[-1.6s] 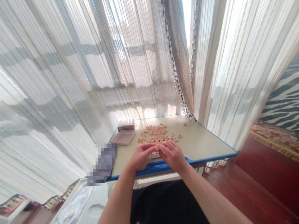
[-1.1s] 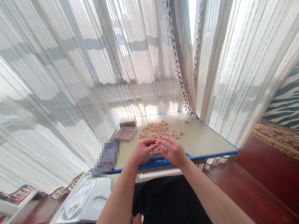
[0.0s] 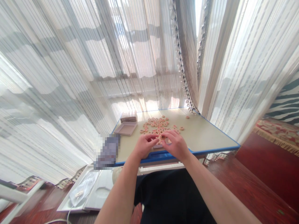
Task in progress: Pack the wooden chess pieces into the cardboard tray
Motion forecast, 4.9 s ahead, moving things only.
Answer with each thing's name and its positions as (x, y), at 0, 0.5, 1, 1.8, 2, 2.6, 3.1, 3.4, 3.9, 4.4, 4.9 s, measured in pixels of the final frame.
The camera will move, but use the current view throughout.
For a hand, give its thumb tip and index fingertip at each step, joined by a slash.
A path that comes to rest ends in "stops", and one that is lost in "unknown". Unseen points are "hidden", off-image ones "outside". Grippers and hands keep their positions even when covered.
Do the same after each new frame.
left hand: (158, 139)/(158, 137) (149, 133)/(150, 138) (152, 135)/(152, 141) (153, 135)/(152, 141) (152, 136)/(152, 141) (152, 136)/(152, 142) (152, 135)/(152, 141) (151, 135)/(152, 140) stops
right hand: (165, 140)/(161, 136) (165, 138)/(164, 135) (165, 138)/(164, 136) (168, 138)/(166, 139) (167, 138)/(165, 138) (166, 138)/(164, 137) (166, 138)/(165, 138) (166, 138)/(165, 138) (168, 137)/(166, 136) (171, 134)/(168, 135) (171, 137)/(167, 136)

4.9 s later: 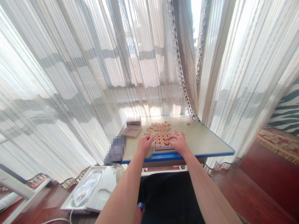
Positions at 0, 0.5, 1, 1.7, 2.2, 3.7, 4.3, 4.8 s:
left hand: (153, 137)/(153, 142) (153, 137)/(153, 142) (145, 138)/(147, 134) (151, 126)/(153, 125) (157, 127)/(159, 128) (157, 130)/(158, 128) (157, 126)/(157, 122) (161, 126)/(161, 124)
right hand: (172, 140)/(168, 140) (173, 139)/(169, 140) (171, 139)/(169, 140) (167, 122)/(165, 123) (166, 127)/(164, 128) (167, 125)/(166, 125) (165, 124)/(164, 122) (163, 125)/(161, 123)

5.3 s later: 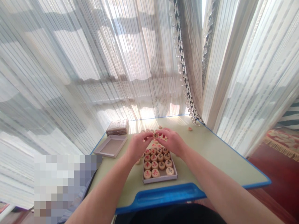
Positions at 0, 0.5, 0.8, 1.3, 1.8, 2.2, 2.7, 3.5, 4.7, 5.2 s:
round wooden chess piece: (155, 135) (155, 133) (156, 134) (162, 149) (162, 167) (161, 167) (161, 169) (163, 171) (163, 171) hidden
round wooden chess piece: hidden hidden hidden hidden hidden hidden hidden hidden (135, 153) (142, 156)
left hand: (153, 138)/(155, 135) (155, 137)/(154, 135) (156, 137)/(155, 133) (142, 133)/(142, 134) (138, 152)/(142, 148) (138, 152)/(141, 148) (139, 153)/(142, 150) (130, 161)/(136, 152) (135, 157)/(135, 151) (144, 157)/(143, 151)
right hand: (157, 139)/(155, 134) (156, 137)/(155, 131) (157, 138)/(156, 133) (163, 152)/(162, 147) (164, 166)/(163, 161) (162, 166)/(161, 161) (163, 167)/(160, 163) (166, 163)/(162, 161) (167, 161)/(164, 158) (162, 170)/(158, 160)

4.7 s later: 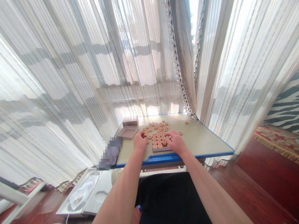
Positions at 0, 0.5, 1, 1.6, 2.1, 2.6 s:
round wooden chess piece: (145, 135) (151, 135) (159, 139) (164, 141) (165, 144) (165, 145)
left hand: (145, 137)/(145, 134) (152, 135)/(151, 132) (160, 140)/(158, 137) (150, 133)/(150, 133) (145, 132)/(145, 135) (147, 133)/(147, 136)
right hand: (167, 138)/(165, 136) (164, 141)/(161, 135) (161, 143)/(161, 141) (165, 142)/(163, 138) (166, 145)/(166, 141) (165, 146)/(165, 143)

